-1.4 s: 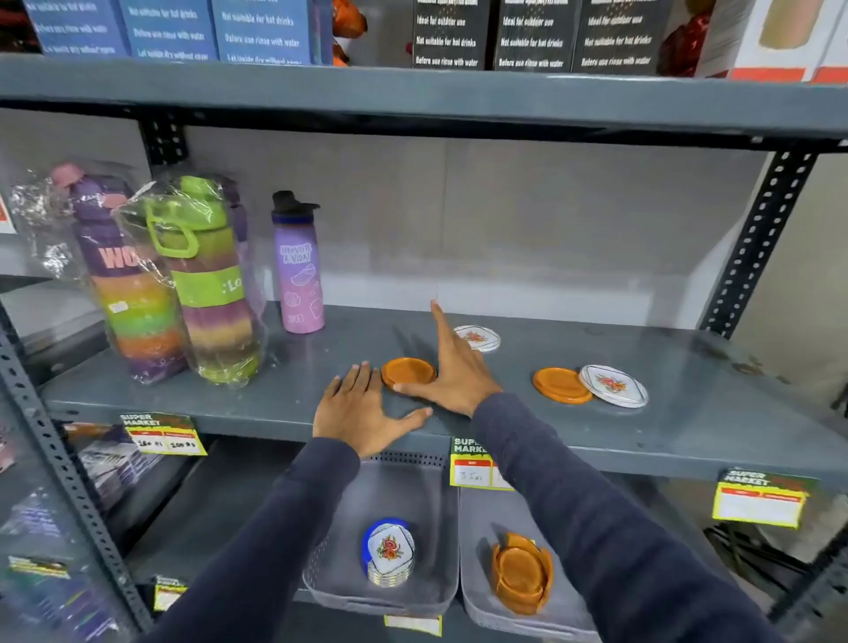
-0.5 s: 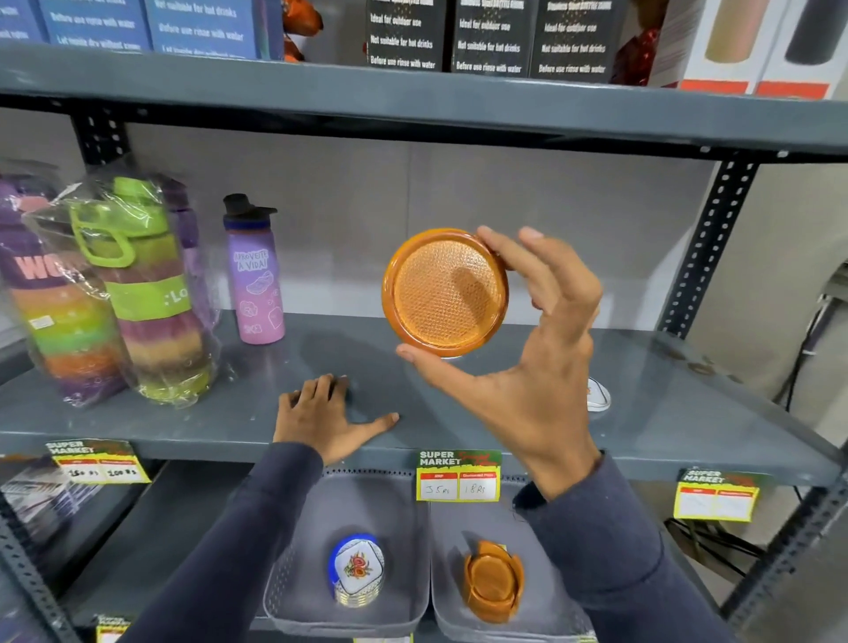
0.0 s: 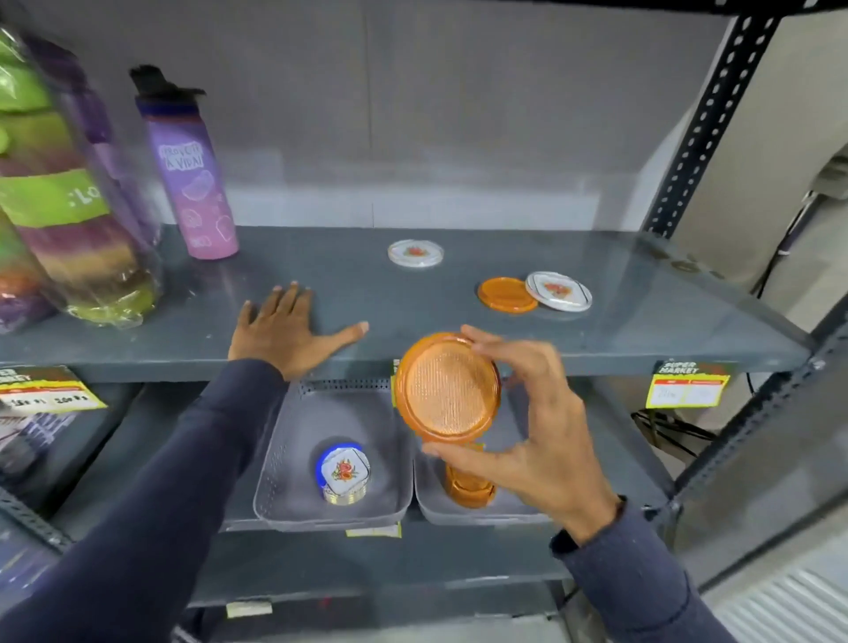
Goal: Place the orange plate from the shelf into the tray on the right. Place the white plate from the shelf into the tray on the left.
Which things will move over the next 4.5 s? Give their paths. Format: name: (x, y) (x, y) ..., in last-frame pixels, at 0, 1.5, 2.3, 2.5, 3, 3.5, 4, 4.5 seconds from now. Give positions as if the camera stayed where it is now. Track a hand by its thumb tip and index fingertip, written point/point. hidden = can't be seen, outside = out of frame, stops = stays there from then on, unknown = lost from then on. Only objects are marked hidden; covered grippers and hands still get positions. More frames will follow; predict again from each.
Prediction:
orange round plate: (448, 387) (468, 470) stops
white floral plate: (558, 290) (558, 290) (558, 290) (552, 277) hidden (354, 338) (352, 477) (344, 472)
right hand: (424, 454)/(470, 347) (488, 413)/(485, 410) (526, 284)/(592, 254) (527, 279)/(593, 257) (421, 275)/(548, 167) (351, 439)/(411, 321) (336, 503)/(357, 472) (352, 510)/(348, 466)

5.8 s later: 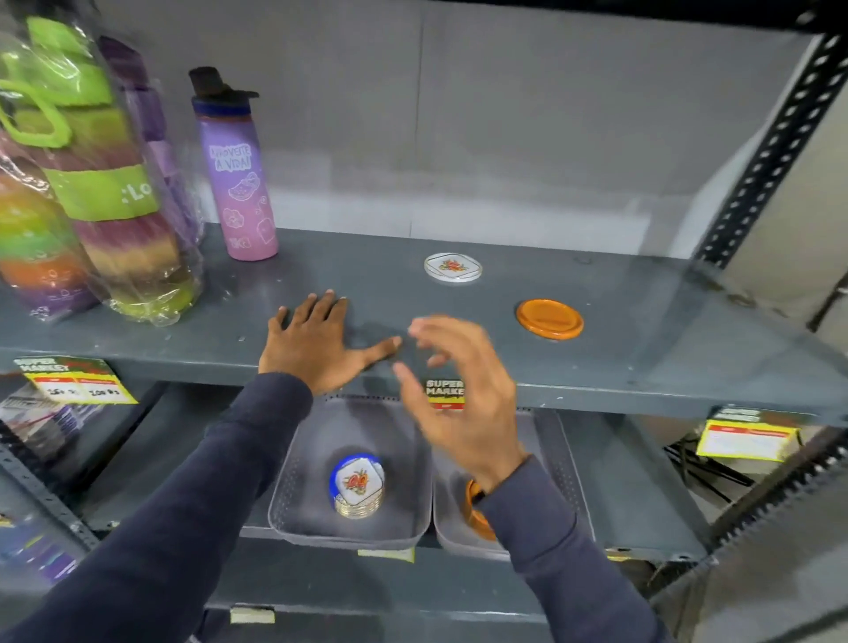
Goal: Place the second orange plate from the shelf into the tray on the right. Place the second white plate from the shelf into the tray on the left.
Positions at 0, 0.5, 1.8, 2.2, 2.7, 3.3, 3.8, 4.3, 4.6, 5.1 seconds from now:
orange round plate: (549, 318) (540, 313) (551, 460) (500, 491) (493, 492) stops
white floral plate: (453, 268) (453, 268) (453, 268) (453, 268) (453, 268) (453, 268) (447, 260) (430, 146) (444, 190) (363, 506)
right hand: (403, 360)/(418, 324) (512, 316)/(574, 275) (514, 499)/(545, 452) (477, 510)/(495, 492) (474, 507)/(490, 488) (471, 260)/(574, 186) (419, 266)/(472, 266) (375, 198)/(475, 106) (376, 253)/(482, 139) (345, 549)/(363, 466)

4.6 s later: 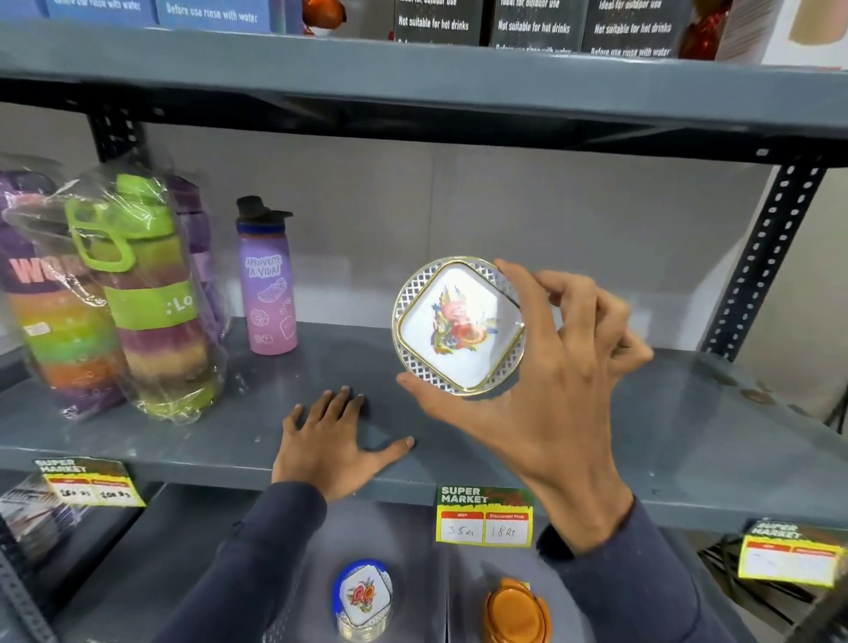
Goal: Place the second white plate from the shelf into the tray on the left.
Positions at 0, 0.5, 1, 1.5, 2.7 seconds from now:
white floral plate: (458, 326) (370, 640) (369, 605) (363, 602) (357, 594)
right hand: (397, 381)/(490, 278) outside/(370, 586) outside/(370, 585) outside/(345, 565) (476, 625)/(465, 538)

